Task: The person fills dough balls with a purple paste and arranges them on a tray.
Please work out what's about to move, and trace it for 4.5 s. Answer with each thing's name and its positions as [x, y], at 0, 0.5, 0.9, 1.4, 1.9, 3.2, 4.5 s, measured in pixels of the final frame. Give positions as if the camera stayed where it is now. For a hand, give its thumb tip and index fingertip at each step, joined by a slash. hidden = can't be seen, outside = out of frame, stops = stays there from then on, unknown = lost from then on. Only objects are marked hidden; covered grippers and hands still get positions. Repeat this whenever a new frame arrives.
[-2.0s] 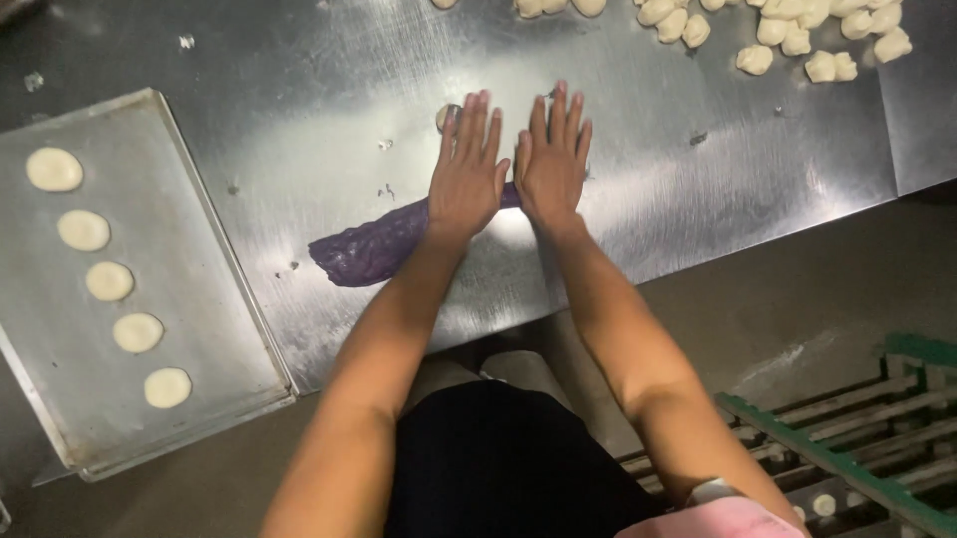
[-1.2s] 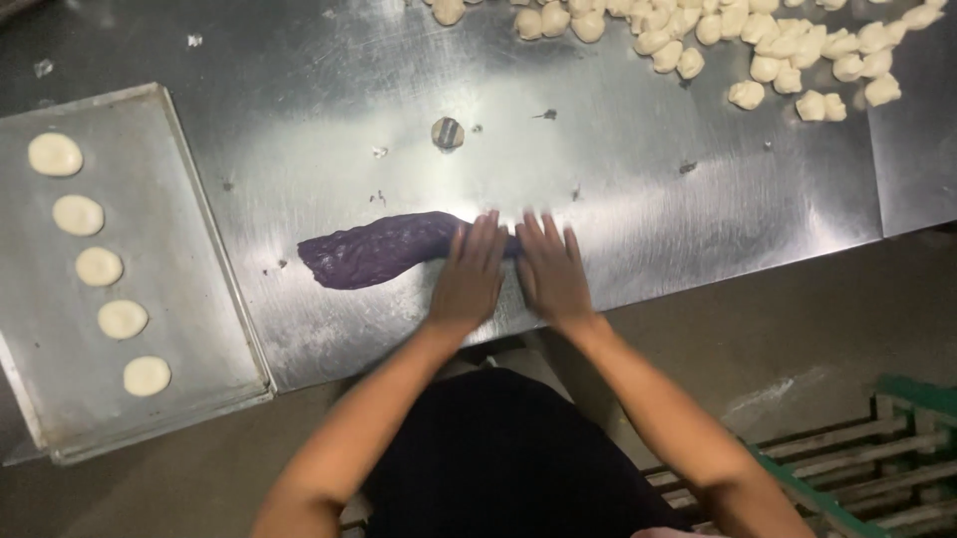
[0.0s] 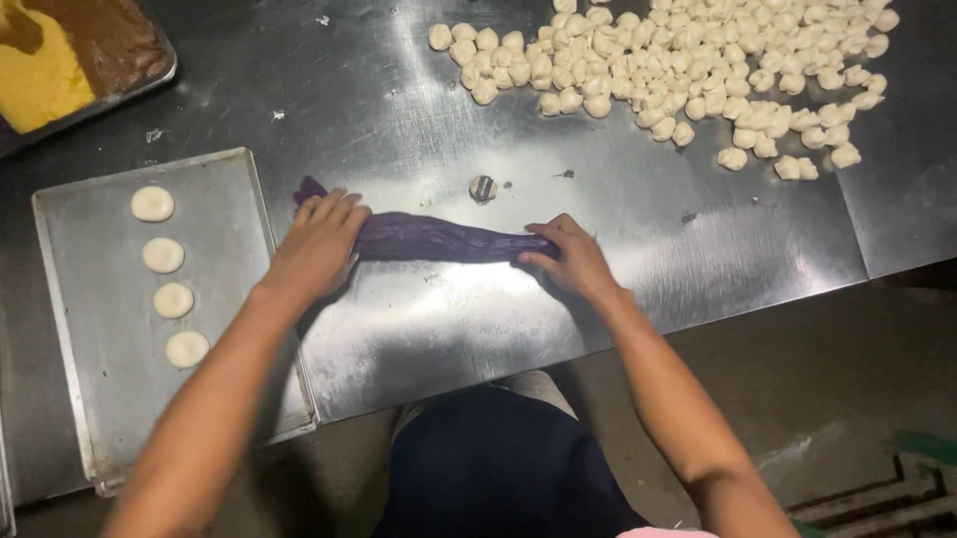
purple paste log: [419, 238] [422, 209] [422, 209] [422, 209] [422, 209] [423, 193] [431, 228]
white dough ball: [549, 105] [549, 105] [589, 87] [584, 249] [496, 363] [425, 363] [440, 362]
small piece of purple paste: hidden hidden hidden hidden hidden [563, 217] [480, 335]
left hand: [357, 259]/[367, 219] [386, 313]/[386, 296] [421, 264]/[402, 198] [505, 304]/[504, 277] [503, 325]/[503, 313] [411, 345]/[421, 326] [478, 329]/[479, 292]
right hand: [523, 268]/[527, 241] [579, 99]/[580, 59] [558, 98]/[564, 84] [568, 243]/[548, 237] [512, 328]/[507, 316] [544, 226]/[556, 210] [487, 333]/[483, 314]

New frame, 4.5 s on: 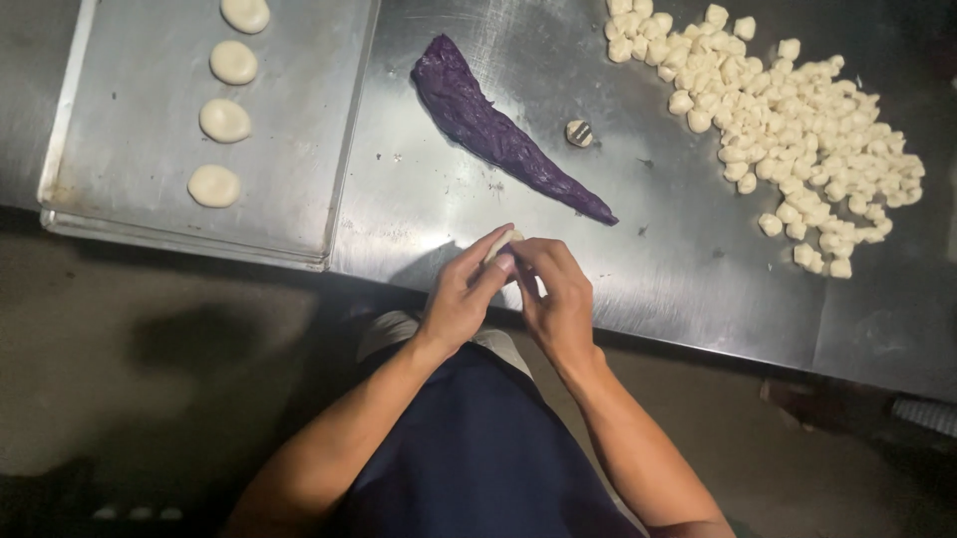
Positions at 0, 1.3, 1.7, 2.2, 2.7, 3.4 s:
white dough ball: [502, 247] [595, 291] [590, 290] [529, 265] [511, 261] [66, 92]
small piece of purple paste: [508, 262] [590, 290] hidden hidden hidden hidden
left hand: [503, 259]/[509, 227] [581, 297]/[589, 264] [573, 288]/[583, 274] [517, 264]/[520, 256] [503, 257]/[503, 255] [490, 261]/[486, 244]
right hand: [513, 263]/[520, 239] [603, 291]/[606, 282] [580, 297]/[592, 276] [532, 261]/[525, 245] [534, 260]/[531, 249] [542, 209]/[544, 183]

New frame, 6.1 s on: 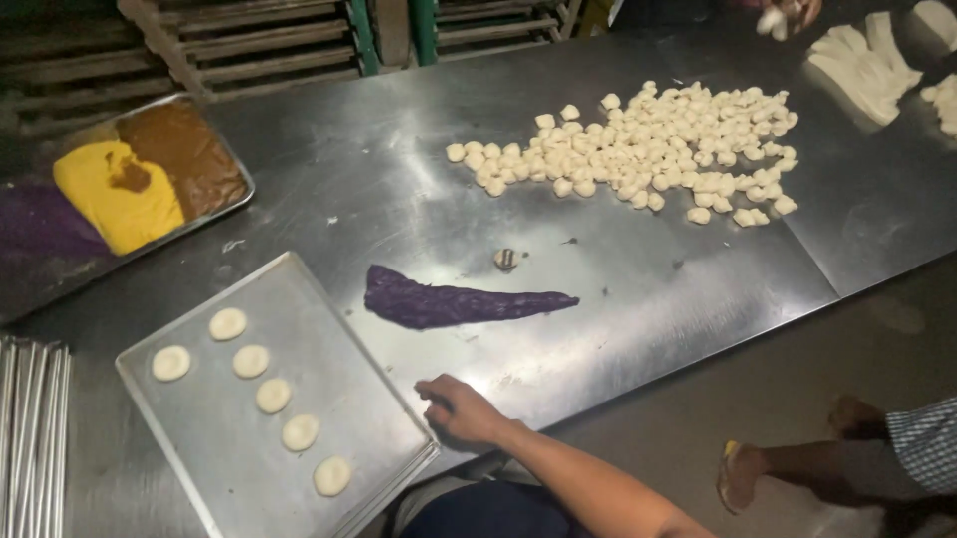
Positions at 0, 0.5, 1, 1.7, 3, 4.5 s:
white dough ball: [562, 187] [562, 187] [602, 208] [544, 373] [427, 389] [531, 361]
right hand: [440, 401]/[427, 377] [559, 218]/[563, 197] [603, 212]/[617, 207] [547, 393]/[554, 360] [595, 306]/[603, 290] [567, 394]/[562, 364]

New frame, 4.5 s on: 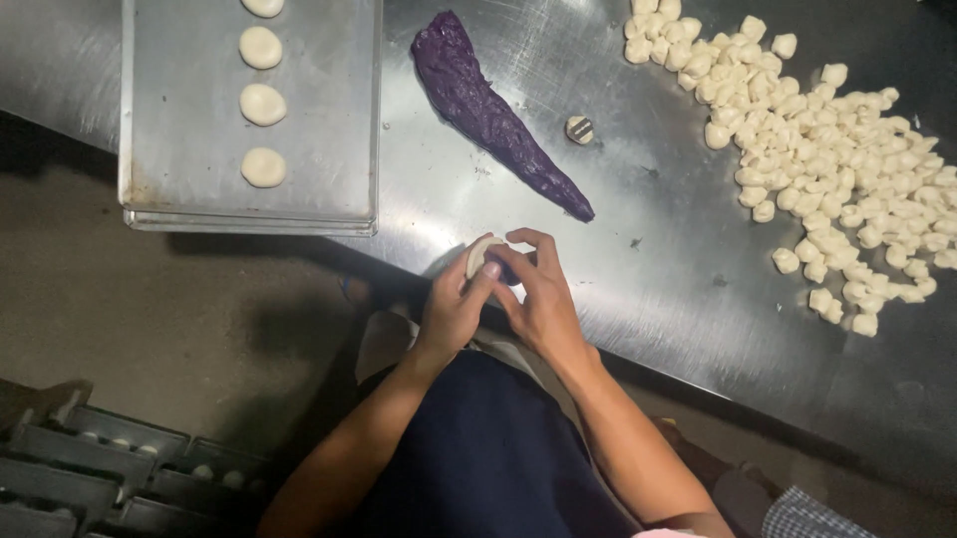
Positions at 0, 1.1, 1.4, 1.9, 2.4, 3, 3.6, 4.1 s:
white dough ball: [483, 257] [525, 271] [535, 286] [548, 289] [520, 286] [512, 280] [505, 276] [497, 262]
small piece of purple paste: [504, 269] [522, 272] [533, 286] [543, 289] hidden hidden hidden hidden
left hand: [484, 265]/[492, 240] [508, 260]/[526, 222] [528, 287]/[528, 238] [532, 303]/[536, 271] [525, 287]/[529, 282] [508, 282]/[505, 280] [479, 285]/[482, 268] [492, 276]/[485, 256]
right hand: [490, 281]/[492, 246] [528, 278]/[548, 250] [544, 297]/[554, 276] [554, 290]/[557, 280] [529, 284]/[529, 275] [516, 289]/[519, 280] [512, 224]/[524, 188] [552, 247]/[551, 230]

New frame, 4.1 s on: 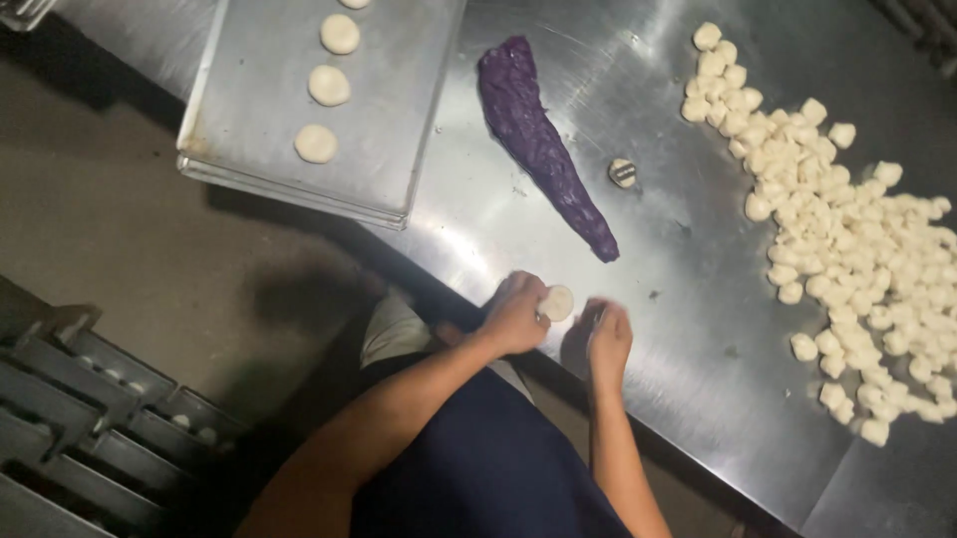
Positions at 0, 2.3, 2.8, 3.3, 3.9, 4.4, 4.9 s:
white dough ball: [555, 303] [451, 33] stops
white dough ball: [758, 206] [758, 206] [772, 186] [771, 255] [603, 252] [507, 201] [495, 260]
right hand: [607, 299]/[608, 282] [705, 331]/[706, 328] [732, 199]/[736, 200] [700, 258]/[711, 264] [585, 297]/[606, 282] [563, 284]/[560, 281] [553, 302]/[563, 285]

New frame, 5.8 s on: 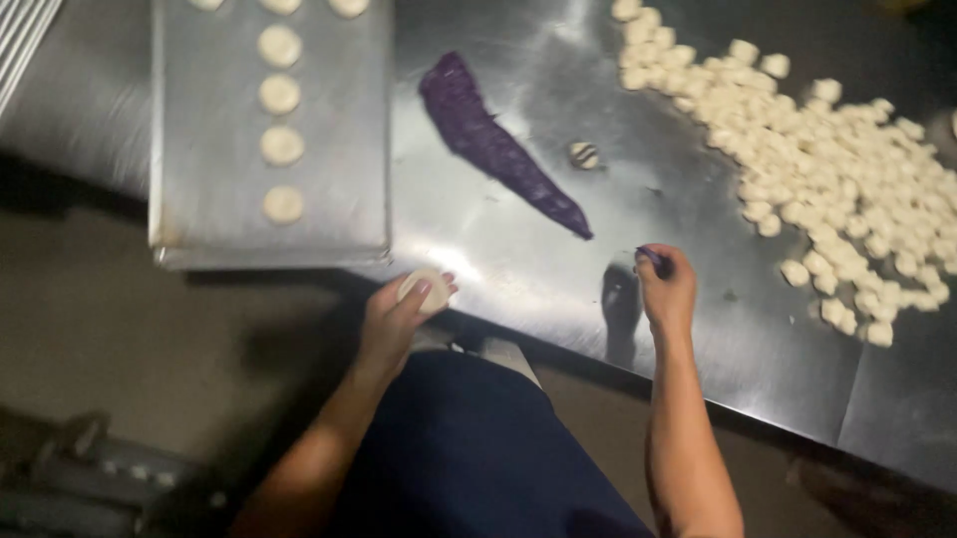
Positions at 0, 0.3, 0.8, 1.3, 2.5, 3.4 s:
white dough ball: [425, 290] [457, 262] [477, 264] [503, 295] [511, 297] [510, 288]
small piece of purple paste: [656, 262] [488, 275] [484, 274] [508, 294] hidden hidden
left hand: [424, 283]/[436, 271] [452, 256]/[476, 247] [479, 275]/[494, 243] [490, 297]/[510, 259] [519, 290]/[523, 283] [489, 284]/[493, 273]
right hand: [624, 259]/[628, 250] [494, 290]/[511, 252] [482, 294]/[495, 257] [502, 300]/[517, 269] [527, 289]/[527, 277] [532, 256]/[536, 238]

